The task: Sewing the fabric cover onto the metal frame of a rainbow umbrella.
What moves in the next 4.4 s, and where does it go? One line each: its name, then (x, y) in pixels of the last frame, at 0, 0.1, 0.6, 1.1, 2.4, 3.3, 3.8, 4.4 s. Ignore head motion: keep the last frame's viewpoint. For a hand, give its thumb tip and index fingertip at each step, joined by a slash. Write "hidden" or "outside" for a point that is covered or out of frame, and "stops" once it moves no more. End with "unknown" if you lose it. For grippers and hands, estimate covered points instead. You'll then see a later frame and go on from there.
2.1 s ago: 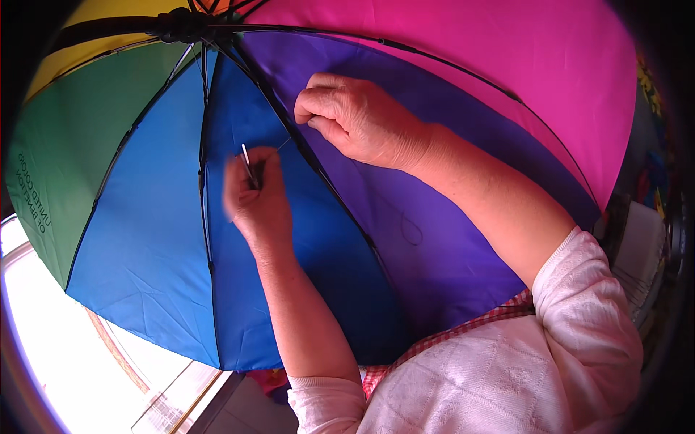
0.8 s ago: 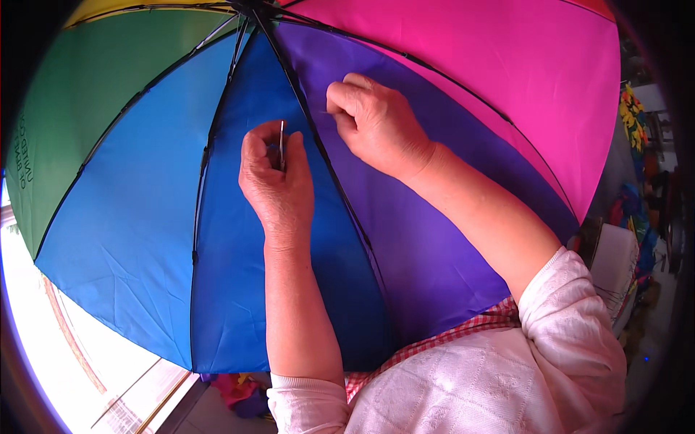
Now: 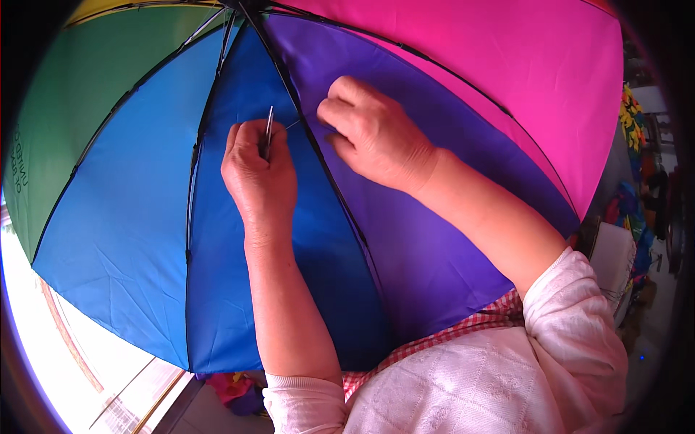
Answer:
rainbow umbrella: (304, 146) (305, 144) (316, 149) (317, 147) (311, 129) (318, 137) (319, 141) (325, 164)
small thread snips: (268, 132) (260, 136) (292, 127) (290, 127) (259, 72) (305, 109) hidden hidden
sewing needle with thread: (291, 125) (287, 126) (306, 120) (307, 116) (370, 123) (583, 24) (626, 71) (396, 254)
left hand: (276, 134)/(275, 134) (273, 136)/(273, 137) (295, 125)/(294, 127) (299, 123)/(295, 127) (297, 87)/(294, 92) (304, 116)/(295, 107) (283, 126)/(282, 119) (341, 220)/(323, 223)
right hand: (345, 120)/(341, 121) (346, 122)/(341, 123) (352, 136)/(349, 140) (353, 142)/(359, 139) (386, 128)/(375, 120) (598, 25)/(590, 23) (619, 65)/(611, 60) (397, 254)/(399, 253)

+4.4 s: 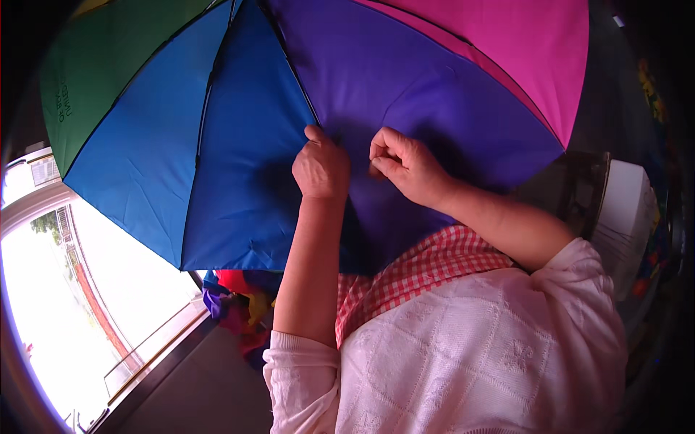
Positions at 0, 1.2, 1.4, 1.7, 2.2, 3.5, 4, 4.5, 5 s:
rainbow umbrella: (315, 92) (306, 130) (305, 132) (305, 127) (301, 123) outside outside stops
sewing needle with thread: (371, 161) (333, 157) (334, 157) (326, 153) (317, 156) (402, 115) (429, 119) stops
left hand: (331, 141)/(314, 143) (308, 164)/(314, 158) (307, 163)/(313, 156) (315, 159)/(318, 151) (304, 155)/(312, 158) (303, 155)/(304, 160) stops
right hand: (373, 160)/(375, 159) (351, 154)/(348, 151) (351, 153)/(348, 150) (341, 150)/(337, 147) (361, 148)/(351, 142) (394, 124)/(396, 125) (424, 137)/(426, 138) (419, 140)/(423, 142) (420, 142)/(422, 142)

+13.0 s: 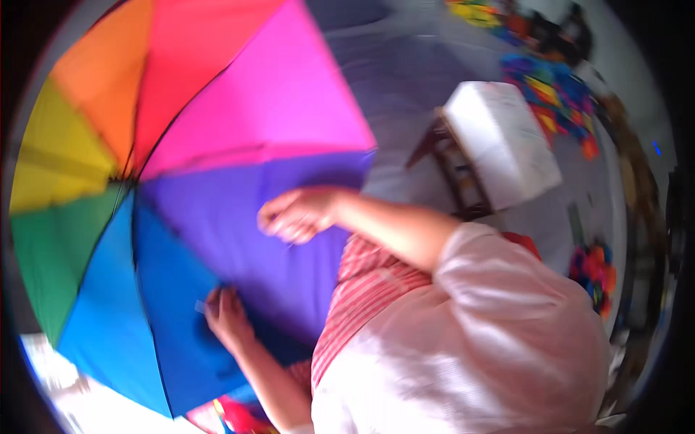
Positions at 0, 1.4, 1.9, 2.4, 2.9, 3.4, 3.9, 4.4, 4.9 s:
rainbow umbrella: (179, 195) (211, 265) (212, 264) (210, 266) (213, 269) (212, 268) (210, 269) (214, 272) (209, 268)
sewing needle with thread: hidden (242, 273) (233, 276) (229, 284) (248, 274) (244, 278) (235, 280) (241, 277) (223, 271)
right hand: (272, 228)/(273, 231) (247, 263)/(247, 263) (238, 271)/(237, 270) (247, 268)/(247, 268) (255, 269)/(256, 268) (256, 274)/(255, 273) (242, 275)/(246, 271) (250, 273)/(251, 273) (230, 259)/(232, 261)

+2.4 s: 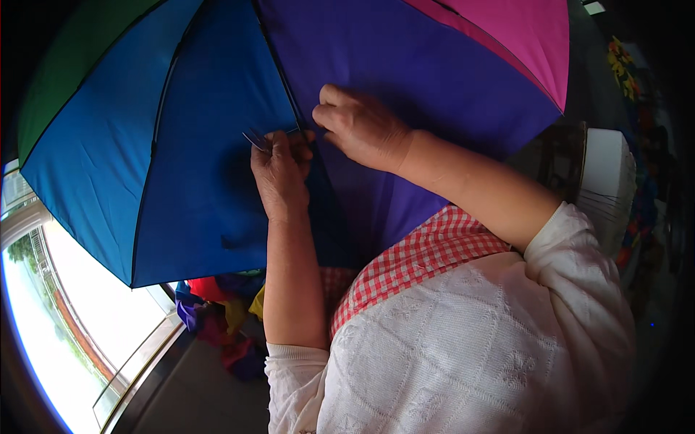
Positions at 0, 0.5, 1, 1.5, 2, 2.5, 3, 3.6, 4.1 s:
rainbow umbrella: (282, 98) (285, 103) (285, 102) (284, 100) (285, 108) (283, 99) (283, 94) (282, 79) (285, 88)
small thread snips: (257, 142) (254, 145) (257, 143) (256, 141) (263, 140) (261, 140) (288, 127) (231, 134) (261, 119)
sewing needle with thread: (294, 131) (328, 132) (322, 133) (317, 130) (325, 130) (303, 111) outside (291, 114) (329, 88)
left hand: (280, 130)/(287, 136) (274, 131)/(284, 138) (287, 128)/(292, 133) (291, 126)/(296, 130) (297, 126)/(301, 129) (296, 127)/(296, 128) (307, 129)/(285, 115) (263, 111)/(262, 115) (291, 118)/(291, 121)
right hand: (331, 124)/(334, 124) (340, 130)/(344, 130) (341, 137)/(342, 135) (334, 129)/(341, 127) (340, 131)/(340, 132) (321, 101)/(324, 105) (559, 36)/(553, 32) (322, 127)/(316, 126) (331, 87)/(332, 90)

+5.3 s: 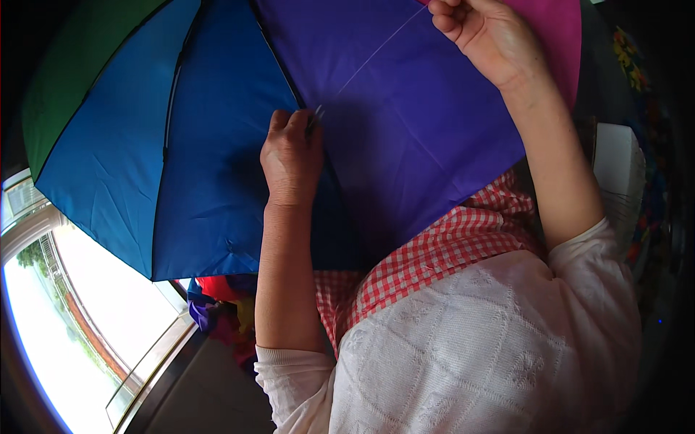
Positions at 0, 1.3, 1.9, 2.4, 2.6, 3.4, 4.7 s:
rainbow umbrella: (299, 92) (285, 5) outside outside outside outside outside
small thread snips: (314, 120) hidden (259, 192) (250, 173) (250, 177) (252, 177) (247, 184)
left hand: (317, 123)/(311, 122) (282, 173)/(264, 165) (275, 190)/(254, 189) (262, 165)/(252, 178) (262, 166)/(250, 179) (263, 168)/(253, 181) (258, 170)/(248, 179)
right hand: outside (431, 76)/(437, 79) (412, 87)/(420, 87) (396, 79)/(403, 75) (393, 79)/(398, 75) unknown

